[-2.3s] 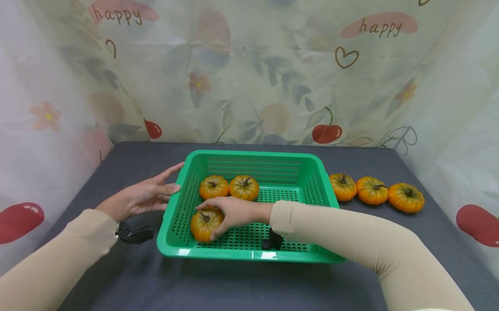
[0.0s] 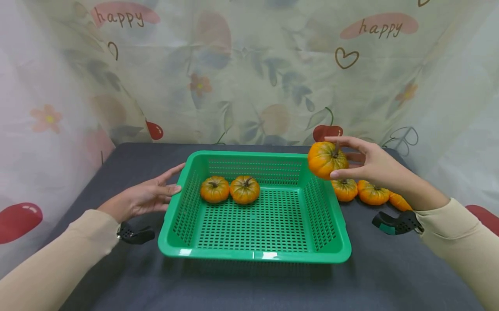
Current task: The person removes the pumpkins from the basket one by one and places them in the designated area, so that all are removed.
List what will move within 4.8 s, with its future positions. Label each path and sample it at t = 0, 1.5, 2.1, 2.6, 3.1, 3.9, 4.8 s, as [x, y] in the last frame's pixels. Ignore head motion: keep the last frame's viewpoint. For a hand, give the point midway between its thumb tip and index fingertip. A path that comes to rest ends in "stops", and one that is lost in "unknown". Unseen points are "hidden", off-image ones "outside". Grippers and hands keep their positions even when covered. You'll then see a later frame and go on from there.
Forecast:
small orange pumpkin: [327, 160] [357, 218] stops
right hand: [325, 157] [351, 210] [349, 211] [350, 211] [350, 211] [355, 187] [304, 148]

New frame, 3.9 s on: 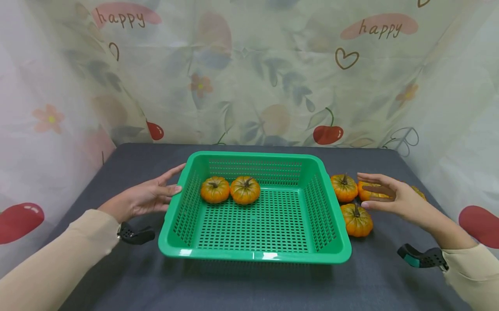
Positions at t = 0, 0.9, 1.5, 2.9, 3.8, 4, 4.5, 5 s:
right hand: [356, 187] [305, 148] [263, 161] [240, 185] stops

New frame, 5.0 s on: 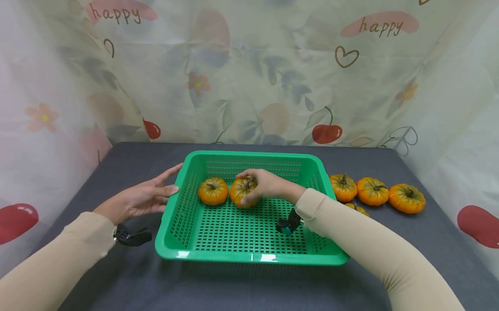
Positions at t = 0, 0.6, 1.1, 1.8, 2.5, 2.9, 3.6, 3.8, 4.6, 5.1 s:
small orange pumpkin: [245, 192] [253, 171] [286, 150] [347, 154] [398, 179] [399, 203] [389, 223] stops
right hand: [239, 188] [248, 167] [280, 146] [342, 146] [390, 170] [389, 192] [378, 212] stops

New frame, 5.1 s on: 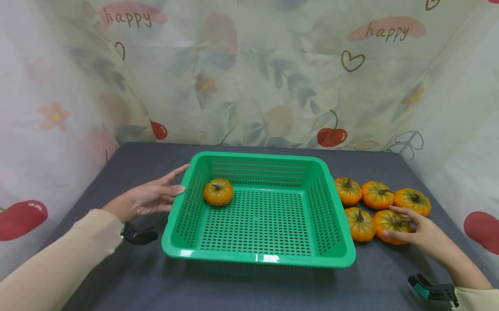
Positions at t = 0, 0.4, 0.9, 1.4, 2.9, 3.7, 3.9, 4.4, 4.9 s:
right hand: [381, 216] [382, 216] [384, 215] [383, 190] [240, 159] [224, 185] [220, 188] [217, 190] [217, 191]

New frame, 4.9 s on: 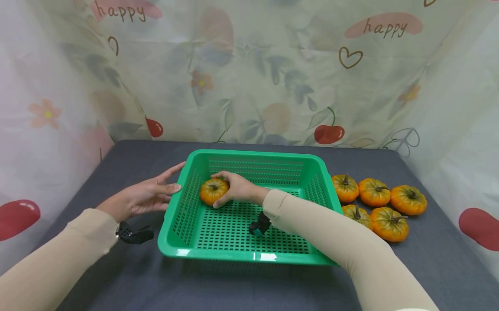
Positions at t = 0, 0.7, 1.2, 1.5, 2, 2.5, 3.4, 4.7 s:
small orange pumpkin: [214, 192] [232, 168] [269, 159] [298, 156] [352, 151] [397, 172] [425, 210] [426, 226]
right hand: [214, 189] [231, 167] [266, 158] [293, 154] [346, 151] [390, 168] [417, 198] [418, 214]

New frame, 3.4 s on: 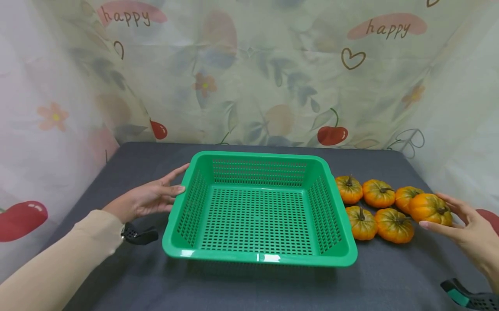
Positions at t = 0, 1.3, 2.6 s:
small orange pumpkin: [430, 212] [432, 228] [430, 229]
right hand: [422, 200] [423, 216] [418, 216]

